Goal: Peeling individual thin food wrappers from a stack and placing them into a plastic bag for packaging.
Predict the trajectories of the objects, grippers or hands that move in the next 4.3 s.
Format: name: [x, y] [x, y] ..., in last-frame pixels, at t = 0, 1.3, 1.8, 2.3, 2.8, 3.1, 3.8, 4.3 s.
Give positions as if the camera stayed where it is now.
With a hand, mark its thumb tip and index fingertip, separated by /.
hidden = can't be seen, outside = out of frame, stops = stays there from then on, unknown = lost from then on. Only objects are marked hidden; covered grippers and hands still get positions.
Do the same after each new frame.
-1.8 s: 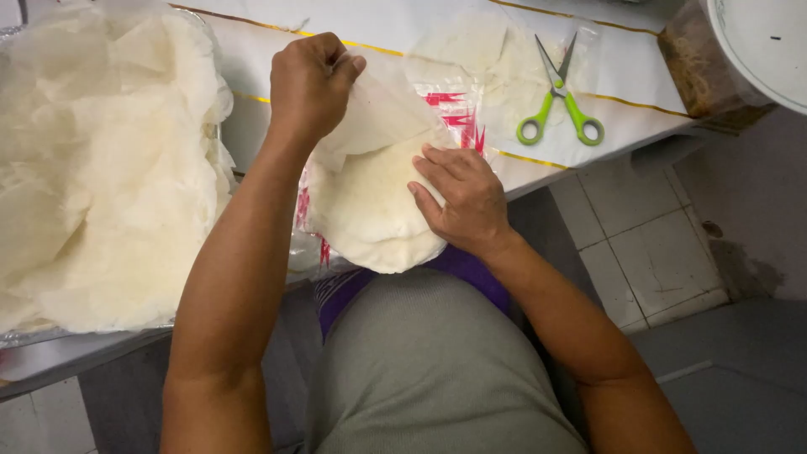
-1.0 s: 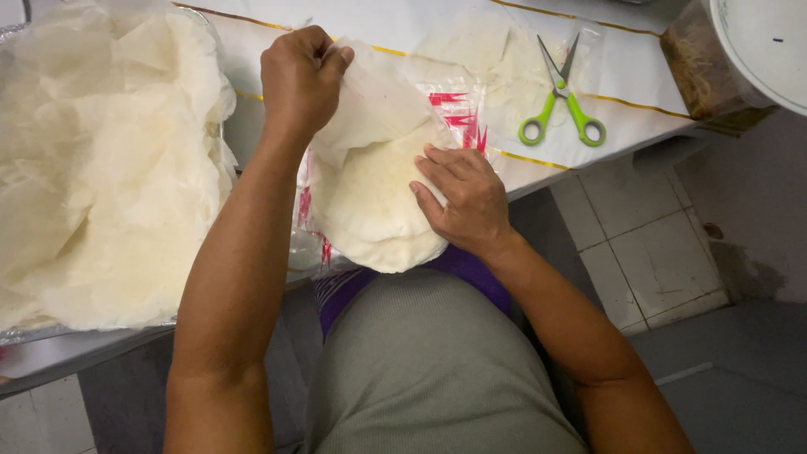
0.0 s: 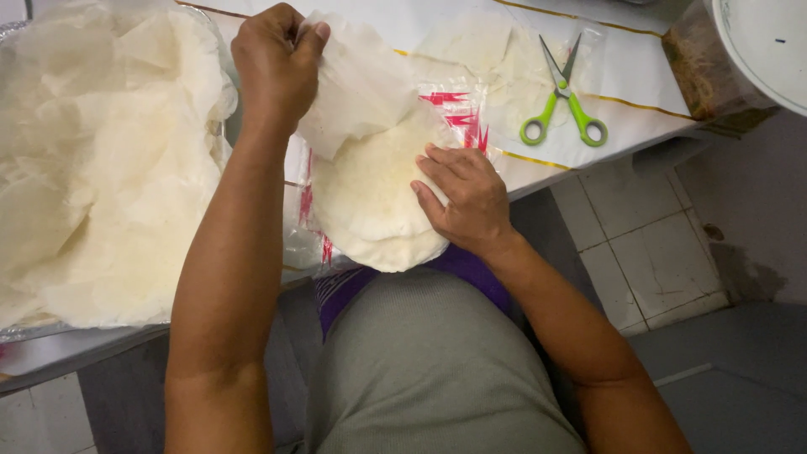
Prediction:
thin translucent round food wrapper: [353, 86] [322, 66] [181, 42] [43, 99] [9, 143] [86, 150] [77, 144] [147, 127]
left hand: [320, 29]/[295, 55] [257, 13]/[233, 35] [197, 151]/[191, 162] [159, 187]/[161, 191] [43, 118]/[60, 112] [78, 136]/[95, 127] [36, 109]/[22, 132] [149, 102]/[140, 108]

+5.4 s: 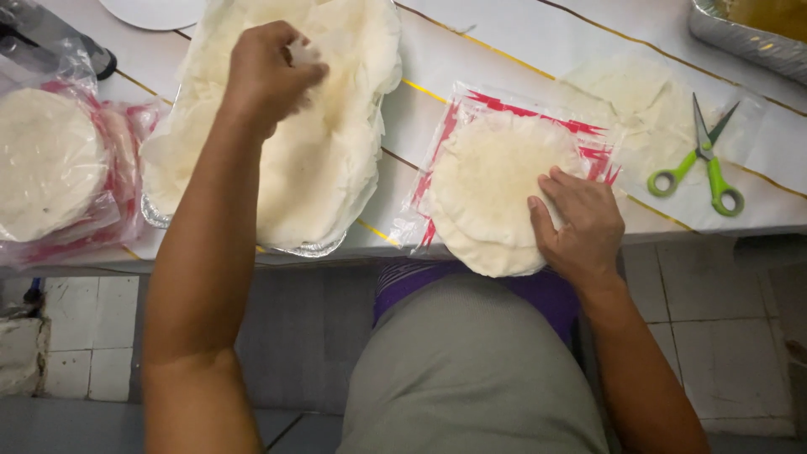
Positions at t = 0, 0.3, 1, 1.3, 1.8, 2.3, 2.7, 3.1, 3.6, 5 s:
thin translucent round food wrapper: [309, 69] [277, 62] [310, 67] [268, 51] [310, 69] [304, 61] [303, 69] [273, 38] [316, 54] [328, 59]
left hand: [321, 70]/[311, 57] [239, 9]/[234, 29] [306, 19]/[289, 37] [213, 5]/[191, 42] [298, 31]/[275, 45] [273, 35]/[267, 43] [279, 23]/[286, 22] [238, 5]/[245, 6] [256, 33]/[269, 39] [351, 78]/[328, 46]

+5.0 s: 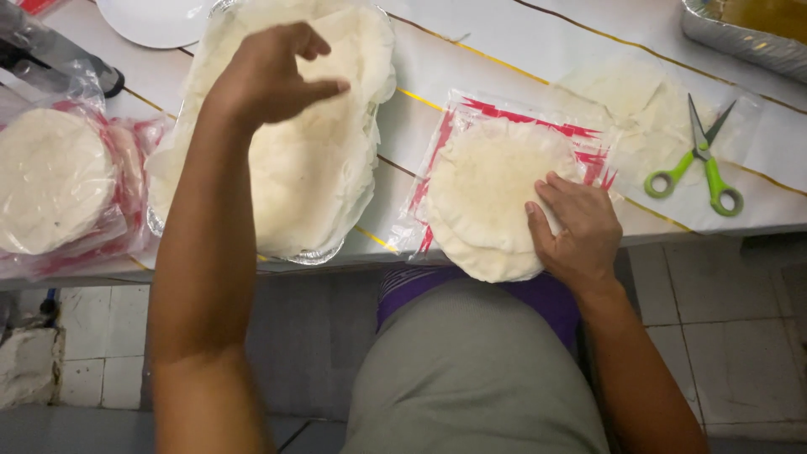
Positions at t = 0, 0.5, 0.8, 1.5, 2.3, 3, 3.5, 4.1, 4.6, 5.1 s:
thin translucent round food wrapper: [322, 69] [316, 75] [301, 64] [309, 76] [309, 76] [309, 76] [309, 76] [309, 76] [309, 76] [332, 71]
left hand: [344, 87]/[322, 56] [278, 85]/[292, 78] [249, 49]/[253, 55] [298, 106]/[294, 78] [444, 283]/[445, 279] [430, 286]/[434, 279] [451, 318]/[459, 302] [463, 308]/[473, 290] [338, 190]/[333, 172] [321, 75]/[318, 41]
right hand: [533, 201]/[539, 186] [532, 199]/[536, 186] [530, 200]/[537, 186] [526, 203]/[537, 187] [527, 207]/[538, 188] [514, 223]/[533, 191] [492, 249]/[506, 213] [484, 247]/[487, 231] stops

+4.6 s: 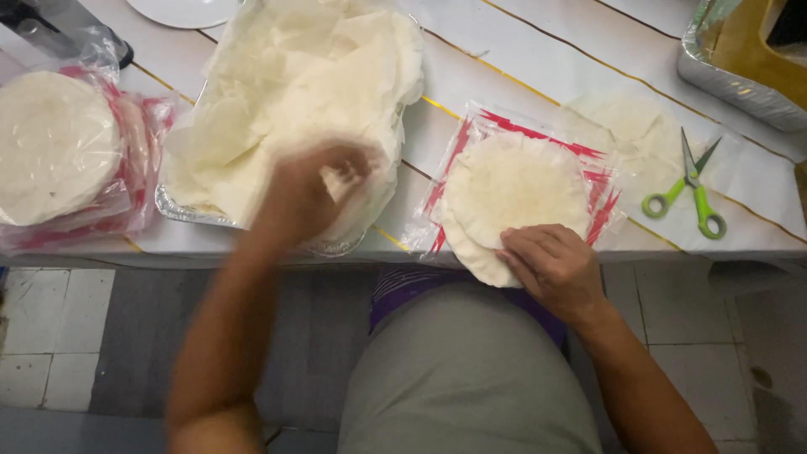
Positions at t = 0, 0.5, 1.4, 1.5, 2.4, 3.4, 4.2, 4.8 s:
thin translucent round food wrapper: [338, 78] [360, 72] [363, 69] [363, 69] [367, 66] [366, 67] [350, 59] [345, 67]
left hand: [370, 185]/[369, 166] [349, 74]/[348, 41] [352, 87]/[353, 45] [346, 87]/[355, 49] [350, 77]/[333, 49] [347, 73]/[330, 54] [363, 34]/[345, 25] [342, 29]/[326, 34]

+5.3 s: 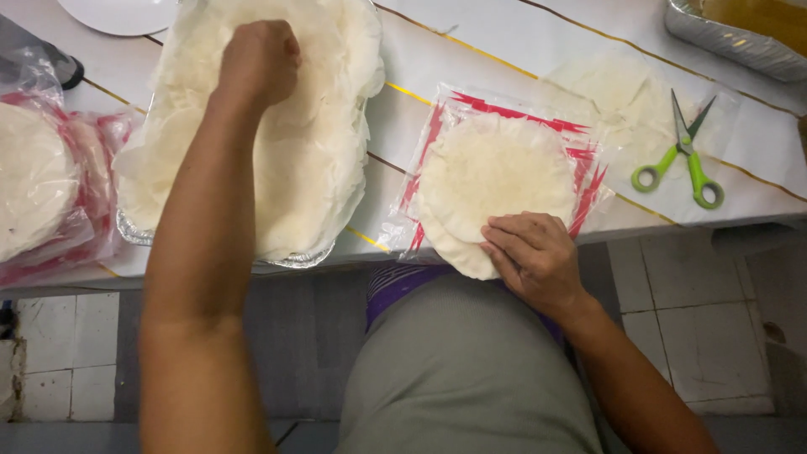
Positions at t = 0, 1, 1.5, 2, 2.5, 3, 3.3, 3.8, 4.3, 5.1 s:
thin translucent round food wrapper: [303, 73] [286, 85] stops
left hand: [277, 63]/[293, 64] [451, 260]/[446, 222] [449, 251]/[450, 234] [454, 245]/[456, 225] [452, 248]/[456, 227] [452, 248]/[453, 223] [456, 248]/[457, 225] [455, 240]/[455, 236] [482, 218]/[475, 219] [503, 217]/[494, 218]
right hand: [484, 240]/[485, 232] [489, 232]/[494, 227] [493, 229]/[490, 226] [490, 227]/[487, 222] [481, 220]/[476, 211] [486, 221]/[484, 209] [490, 216]/[489, 206] [480, 220]/[484, 202] [543, 210]/[552, 197] [517, 250]/[520, 236]

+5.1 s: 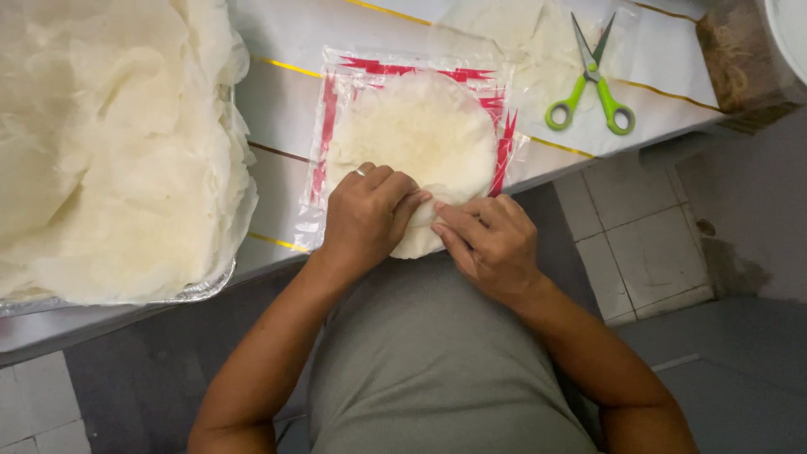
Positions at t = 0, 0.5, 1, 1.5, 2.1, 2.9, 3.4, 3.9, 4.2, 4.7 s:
thin pale round food wrapper: [414, 144] [414, 143] [416, 141] [416, 139] [412, 138] [399, 141] [397, 137] stops
left hand: [419, 191]/[409, 194] [410, 193]/[407, 194] [411, 185]/[404, 186] [410, 179]/[401, 183] [406, 194]/[400, 183] [423, 244]/[414, 226] stops
right hand: [438, 225]/[438, 209] [435, 231]/[433, 206] [436, 232]/[433, 207] [436, 232]/[436, 212] [424, 190]/[430, 184] [406, 187]/[412, 185] [390, 193]/[391, 182] [391, 180]/[397, 177] [388, 170]/[398, 169] [370, 184]/[376, 177]

